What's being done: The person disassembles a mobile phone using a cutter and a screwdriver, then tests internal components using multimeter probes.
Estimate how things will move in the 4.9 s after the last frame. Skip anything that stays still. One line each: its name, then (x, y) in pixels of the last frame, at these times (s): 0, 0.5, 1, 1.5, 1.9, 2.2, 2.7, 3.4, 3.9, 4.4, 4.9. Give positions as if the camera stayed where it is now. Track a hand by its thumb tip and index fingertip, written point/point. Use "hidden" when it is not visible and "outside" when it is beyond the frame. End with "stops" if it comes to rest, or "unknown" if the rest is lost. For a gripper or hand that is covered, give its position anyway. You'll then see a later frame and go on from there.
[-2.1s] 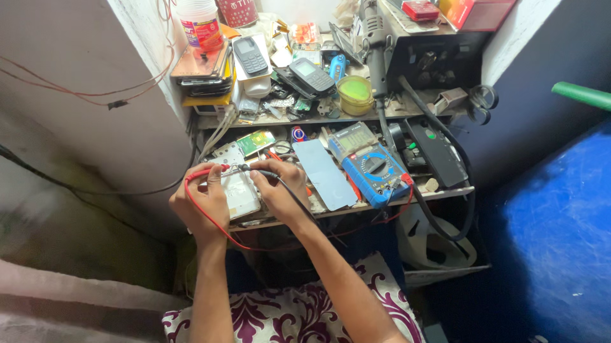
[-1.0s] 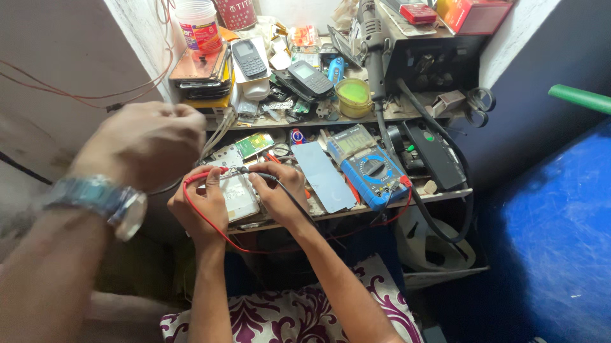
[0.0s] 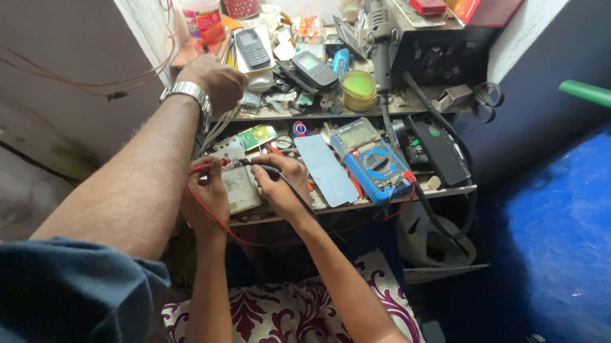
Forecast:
red multimeter probe: (208, 166) (201, 166) (212, 164) (203, 166) (195, 167) (197, 168) (201, 167) (195, 170) stops
black multimeter probe: (260, 166) (258, 163) (249, 166) (257, 168) (249, 166) (251, 167) (253, 164) (252, 156) stops
left hand: (220, 159)/(217, 162) (212, 159)/(210, 161) (204, 165)/(197, 163) (206, 171)/(204, 168) (201, 156)/(202, 162) stops
right hand: (255, 167)/(254, 160) (252, 166)/(251, 159) (246, 169)/(244, 161) (243, 170)/(242, 161) (244, 169)/(243, 160) (246, 169)/(245, 162) (249, 167)/(247, 160) (246, 160)/(246, 152) stops

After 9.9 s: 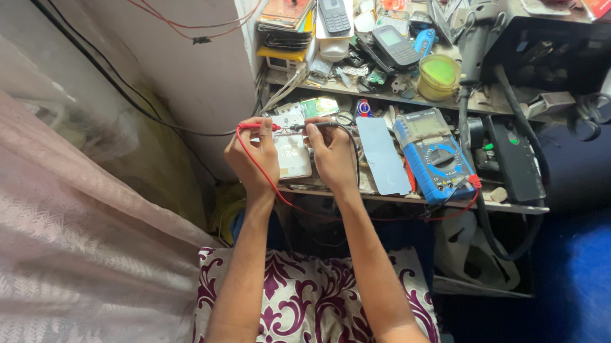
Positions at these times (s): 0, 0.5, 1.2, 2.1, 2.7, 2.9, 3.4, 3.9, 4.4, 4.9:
black multimeter probe: (314, 125) (315, 125) (313, 126) (315, 124) (314, 124) (313, 124) (314, 124) (325, 119) (334, 128) (321, 119)
right hand: (310, 126)/(306, 123) (310, 124)/(306, 122) (309, 126)/(304, 123) (310, 126)/(306, 122) (310, 125)/(305, 121) (309, 125)/(306, 121) (310, 125)/(306, 122) (323, 118)/(316, 119) (331, 123)/(323, 131) (313, 119)/(312, 115)

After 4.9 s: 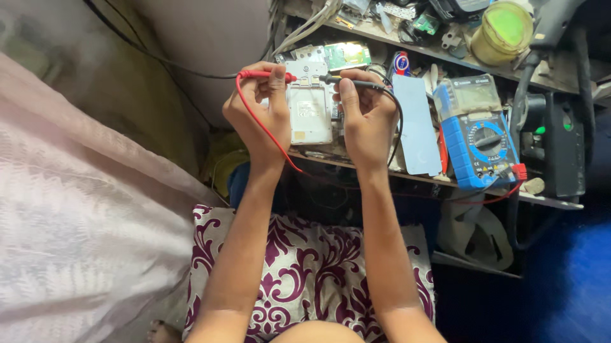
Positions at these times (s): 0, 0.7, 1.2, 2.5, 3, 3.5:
right hand: (344, 81)/(341, 75) (331, 85)/(331, 76) (333, 87)/(333, 78) stops

